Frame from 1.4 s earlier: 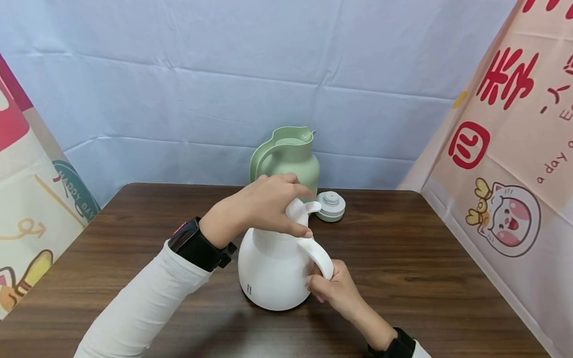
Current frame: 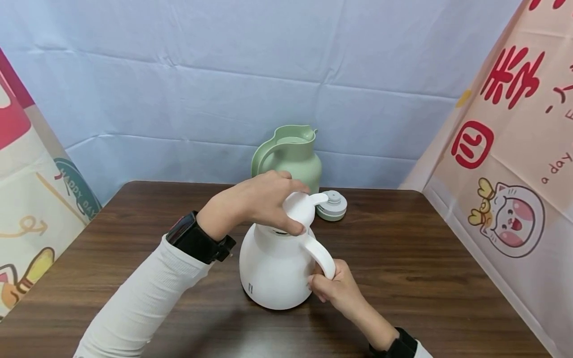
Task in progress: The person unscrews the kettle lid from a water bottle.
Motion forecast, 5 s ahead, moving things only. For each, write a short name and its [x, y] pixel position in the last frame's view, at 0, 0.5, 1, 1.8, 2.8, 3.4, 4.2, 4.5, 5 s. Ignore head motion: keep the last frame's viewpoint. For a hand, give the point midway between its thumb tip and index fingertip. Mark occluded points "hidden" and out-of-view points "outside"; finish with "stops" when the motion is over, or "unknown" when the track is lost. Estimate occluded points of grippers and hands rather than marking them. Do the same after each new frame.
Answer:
white kettle lid with lever: [296, 209] [290, 209] [262, 206] [221, 214] [211, 235] [209, 244] [219, 264] [218, 269] [215, 257]
left hand: [312, 212] [305, 212] [278, 210] [240, 216] [228, 234] [226, 242] [232, 256] [222, 262] [210, 261]

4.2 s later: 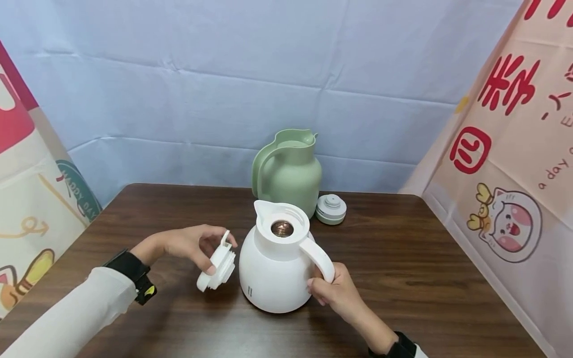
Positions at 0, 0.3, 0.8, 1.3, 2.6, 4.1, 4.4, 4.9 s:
white thermos kettle: [278, 262] [278, 262] [277, 261] [277, 261] [277, 261] [228, 236] [222, 227] [219, 208]
white kettle lid with lever: [218, 266] [218, 272] [214, 259] [210, 270] [211, 275] [174, 256] [171, 246] [173, 233]
left hand: [232, 258] [222, 264] [210, 263] [207, 277] [213, 280] [174, 261] [173, 253] [176, 240]
right hand: [322, 288] [322, 289] [322, 288] [322, 288] [320, 288] [255, 259] [244, 249] [229, 224]

